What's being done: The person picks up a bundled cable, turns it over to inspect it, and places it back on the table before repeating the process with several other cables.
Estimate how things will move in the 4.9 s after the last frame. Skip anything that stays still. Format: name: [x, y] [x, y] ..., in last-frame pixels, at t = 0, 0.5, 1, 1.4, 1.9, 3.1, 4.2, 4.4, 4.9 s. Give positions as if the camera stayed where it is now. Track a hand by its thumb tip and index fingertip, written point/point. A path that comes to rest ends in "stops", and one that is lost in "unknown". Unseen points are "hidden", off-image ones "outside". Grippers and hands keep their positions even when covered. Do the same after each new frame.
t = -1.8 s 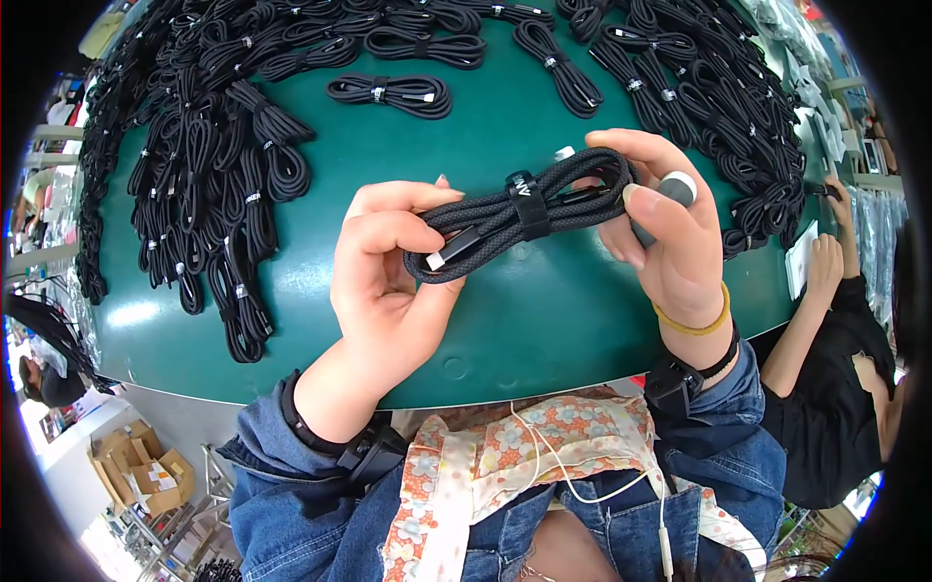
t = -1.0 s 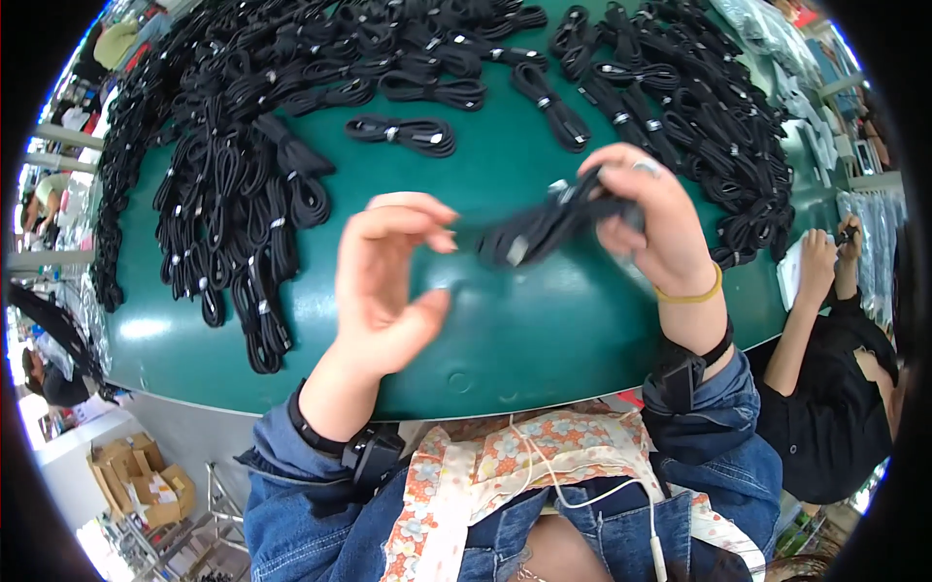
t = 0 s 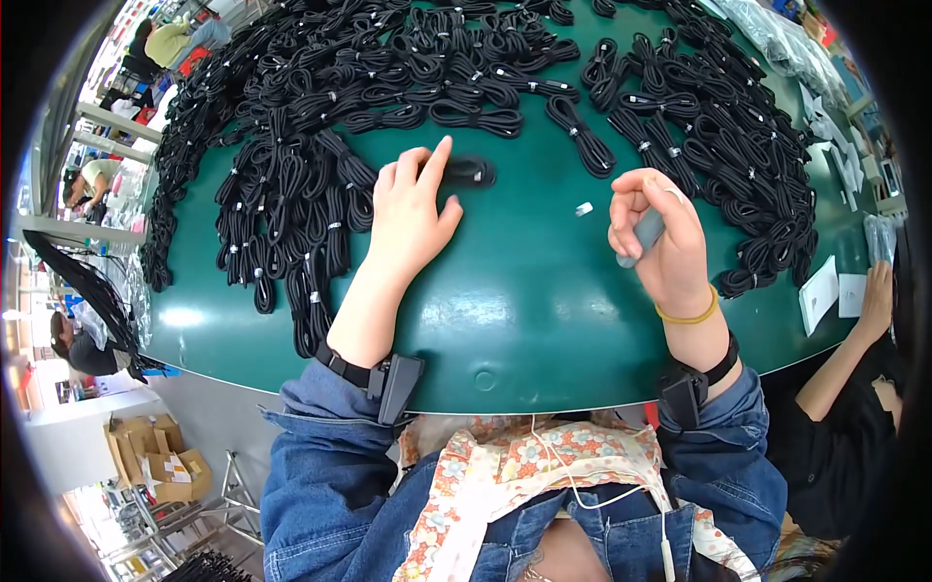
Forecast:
bundled black braided cable: [444, 172] [498, 237] [519, 269] [522, 271] [549, 248] hidden hidden hidden hidden
bundled black braided cable: [358, 198] [358, 198] [358, 198] [358, 198] [358, 198] [391, 186] [504, 244] [512, 259] hidden
bundled black braided cable: [347, 159] [347, 159] [347, 159] [347, 159] [347, 159] [401, 171] [605, 197] stops
small gray tool with white end: [642, 236] [624, 262] [644, 289] [646, 288] hidden [642, 243] [649, 266] [629, 267] [661, 202]
left hand: [449, 197]/[446, 159] [501, 242]/[501, 215] [526, 314]/[517, 240] [531, 317]/[511, 220] [524, 305]/[504, 222] [431, 234]/[416, 228] [420, 217]/[474, 211] [443, 209]/[489, 218] [435, 203]/[445, 189]
right hand: [654, 180]/[623, 185] [586, 265]/[580, 215] [590, 318]/[595, 240] [593, 318]/[596, 244] [647, 199]/[620, 255] [644, 211]/[606, 187] [630, 288]/[613, 204] [595, 277]/[583, 227] [640, 197]/[646, 179]

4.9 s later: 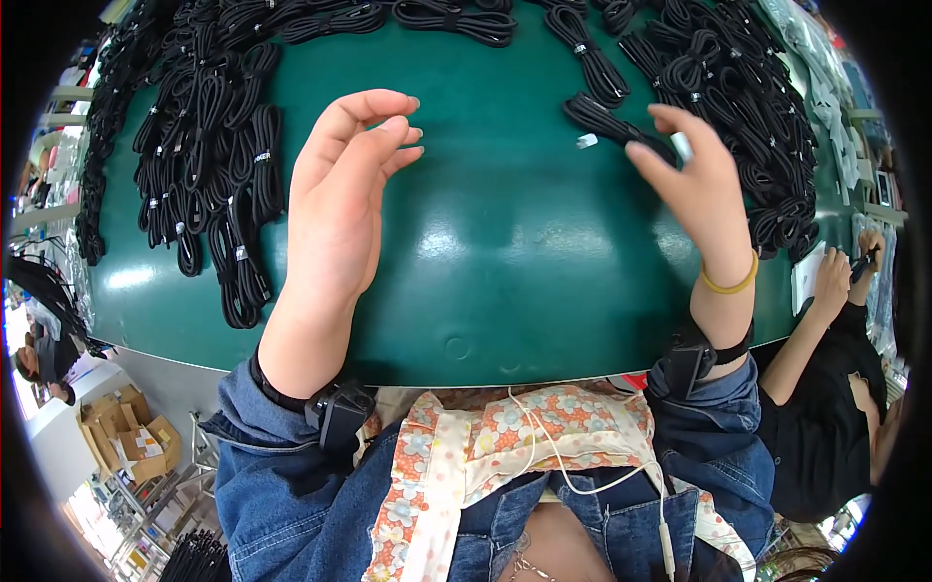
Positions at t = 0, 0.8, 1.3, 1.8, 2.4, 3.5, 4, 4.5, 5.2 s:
bundled black braided cable: [619, 129] [574, 241] [567, 255] [562, 241] [742, 47] hidden hidden hidden hidden
bundled black braided cable: [266, 163] [266, 163] [266, 163] [266, 163] [254, 136] [516, 186] [502, 181] [515, 180] [504, 191]
small gray tool with white end: [680, 147] [696, 273] [689, 274] [695, 270] [711, 185] [616, 201] [594, 209] [611, 199] [615, 206]
left hand: [391, 119]/[406, 99] [536, 315]/[534, 187] [521, 322]/[520, 203] [488, 226]/[512, 183] [304, 118]/[266, 106] [465, 208]/[428, 146] [425, 190]/[396, 151] [440, 200]/[410, 146] [435, 205]/[407, 162]
right hand: [657, 136]/[663, 116] [617, 256]/[666, 164] [597, 283]/[656, 158] [630, 317]/[671, 166] [749, 127]/[703, 97] [572, 235]/[563, 145] [551, 240]/[551, 158] [569, 225]/[566, 148] [569, 234]/[552, 184]

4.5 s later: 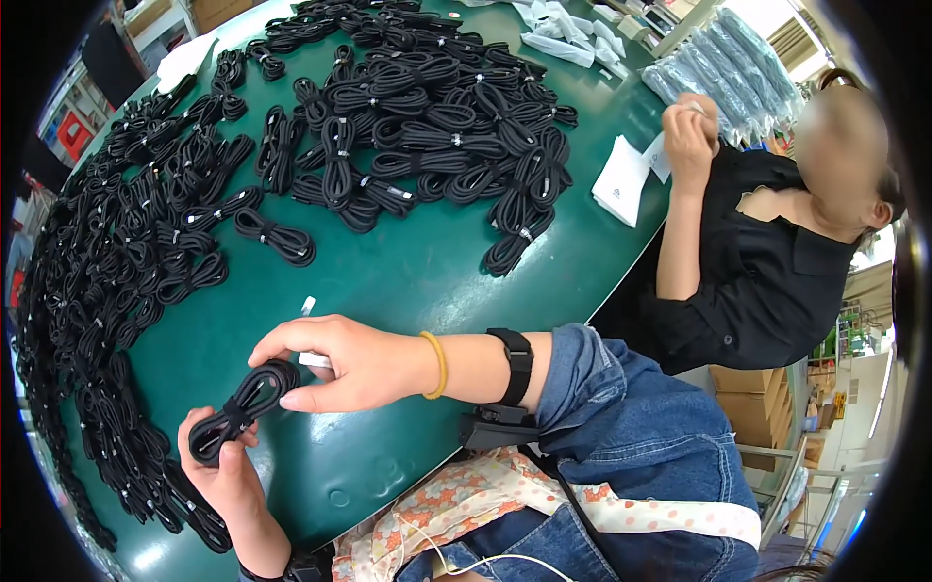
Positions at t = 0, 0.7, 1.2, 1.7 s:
bundled black braided cable: [243, 412] [241, 423] [246, 417] [241, 434]
small gray tool with white end: [315, 364] [315, 370] [315, 375] [343, 379]
left hand: [226, 444]/[208, 410] [227, 447]/[213, 421] [227, 443]/[209, 397] [251, 449]/[224, 420]
right hand: [296, 407]/[261, 363] [290, 419]/[271, 390] [294, 424]/[290, 390] [324, 429]/[275, 380]

